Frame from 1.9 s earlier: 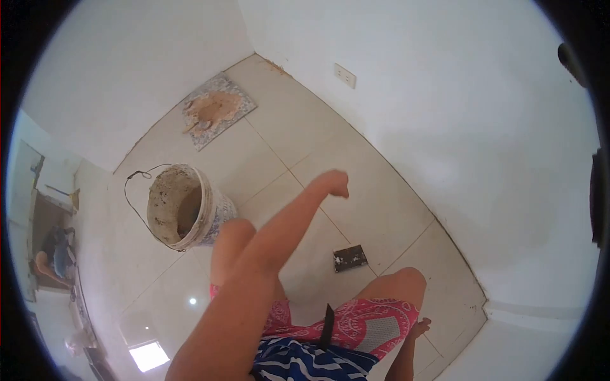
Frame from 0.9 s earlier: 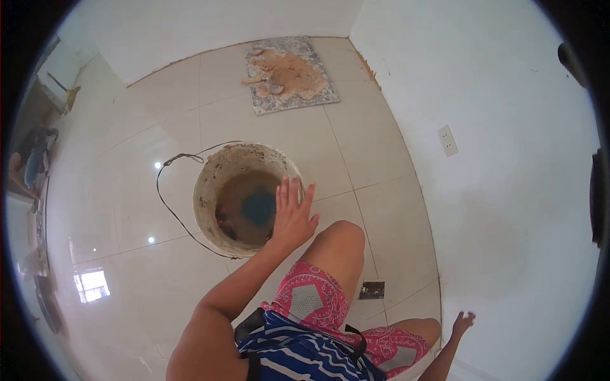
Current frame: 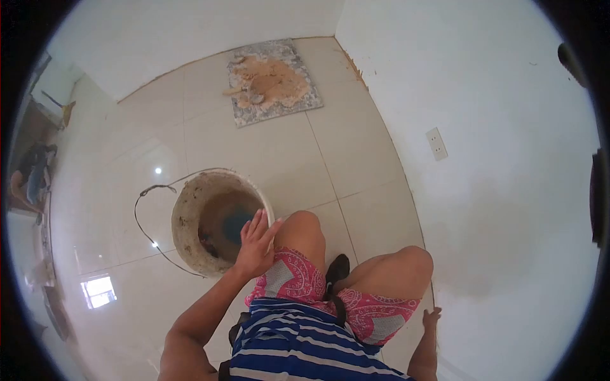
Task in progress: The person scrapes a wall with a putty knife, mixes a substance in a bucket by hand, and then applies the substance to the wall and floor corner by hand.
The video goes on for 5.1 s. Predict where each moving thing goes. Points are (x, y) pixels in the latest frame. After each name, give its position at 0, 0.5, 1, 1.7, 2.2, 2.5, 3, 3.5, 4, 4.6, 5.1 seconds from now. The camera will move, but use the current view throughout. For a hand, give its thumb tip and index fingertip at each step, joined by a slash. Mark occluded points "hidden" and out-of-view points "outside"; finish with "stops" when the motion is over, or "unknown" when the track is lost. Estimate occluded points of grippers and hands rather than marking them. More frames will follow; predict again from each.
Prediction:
left hand: (269, 245)/(278, 220) (275, 235)/(272, 216) (303, 120)/(299, 113) (303, 84)/(301, 80) (267, 69)/(262, 68) (277, 70)/(269, 70) (279, 72)/(271, 71) (283, 68)/(273, 67) (272, 58)/(277, 61) (314, 93)/(320, 96) (344, 117)/(349, 119)
right hand: (424, 311)/(436, 306) (400, 282)/(405, 278) (396, 184)/(397, 181) (356, 129)/(360, 130) (355, 128)/(360, 130) (356, 129)/(361, 130) (357, 129)/(362, 132) (358, 130)/(362, 134) (357, 132)/(363, 137) (362, 134)/(368, 136) (384, 154)/(391, 161)

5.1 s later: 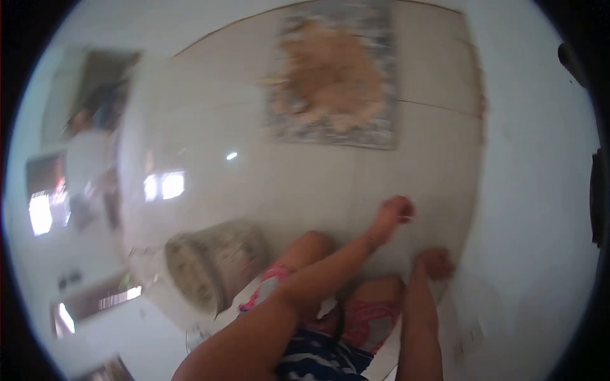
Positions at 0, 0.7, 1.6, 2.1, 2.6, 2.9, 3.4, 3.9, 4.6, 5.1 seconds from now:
left hand: (404, 200)/(410, 206) (469, 168)/(479, 159) (474, 152)/(481, 139) (474, 166)/(483, 152) (393, 134)/(393, 116) (340, 101)/(335, 85) (343, 76)/(338, 67) (402, 103)/(410, 92) (475, 148)/(483, 135) (477, 147)/(484, 132)

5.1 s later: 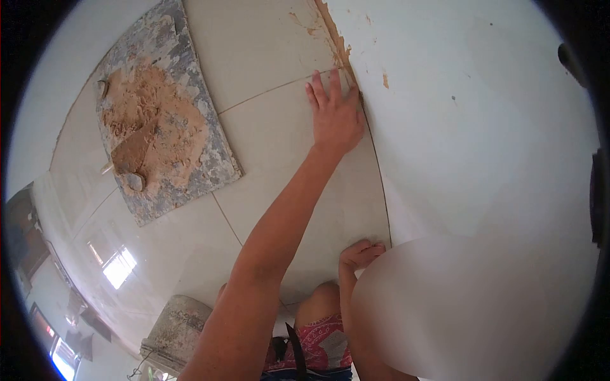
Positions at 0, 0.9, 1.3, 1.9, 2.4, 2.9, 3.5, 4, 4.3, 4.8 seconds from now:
left hand: (354, 113)/(357, 88) (305, 155)/(305, 129) (143, 115)/(136, 104) (157, 117)/(166, 107) (350, 145)/(362, 126) (357, 133)/(363, 108) (363, 142)/(365, 116) (357, 130)/(359, 103) (366, 154)/(367, 128) (361, 142)/(362, 120)

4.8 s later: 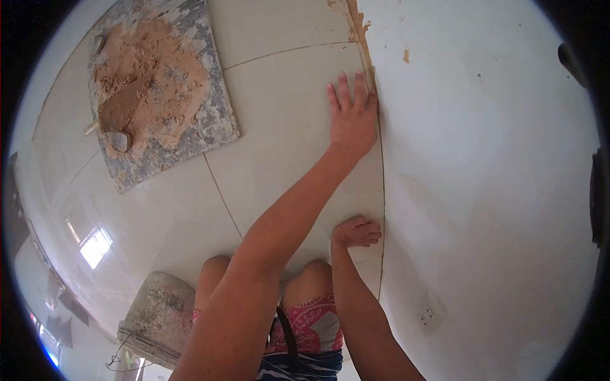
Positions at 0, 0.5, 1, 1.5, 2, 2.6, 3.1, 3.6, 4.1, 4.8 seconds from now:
left hand: (369, 114)/(373, 93) (368, 147)/(375, 124) (201, 70)/(192, 48) (137, 56)/(130, 47) (166, 46)/(173, 44) (365, 88)/(372, 68) (362, 82)/(366, 62) (363, 151)/(379, 130) (180, 110)/(176, 87) (130, 75)/(126, 76)

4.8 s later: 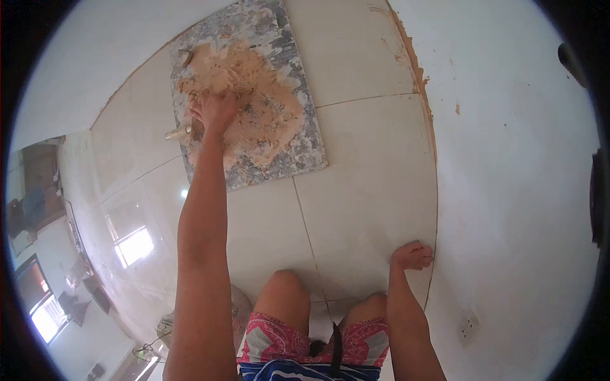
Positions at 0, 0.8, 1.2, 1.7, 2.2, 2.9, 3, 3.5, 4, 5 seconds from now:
left hand: (230, 96)/(221, 96) (280, 144)/(280, 129) (298, 140)/(306, 122) (328, 162)/(336, 146) (432, 177)/(438, 159) (432, 175)/(436, 157) (431, 174)/(435, 158) (425, 177)/(436, 161) (372, 172)/(374, 149) (413, 180)/(424, 165)

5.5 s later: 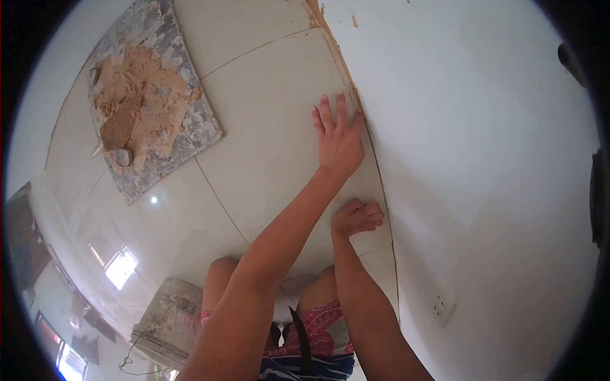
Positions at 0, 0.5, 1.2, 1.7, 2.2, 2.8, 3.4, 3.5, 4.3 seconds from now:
left hand: (350, 133)/(359, 109) (348, 113)/(350, 89) (356, 146)/(361, 121) (213, 192)/(205, 167) (189, 116)/(188, 93) (322, 154)/(331, 135) (357, 153)/(365, 127) (356, 146)/(361, 118) (372, 172)/(371, 144)
right hand: (358, 202)/(365, 205) (357, 202)/(367, 203) (358, 202)/(367, 204) (361, 203)/(367, 206) (356, 215)/(360, 216) (352, 215)/(361, 214) stops

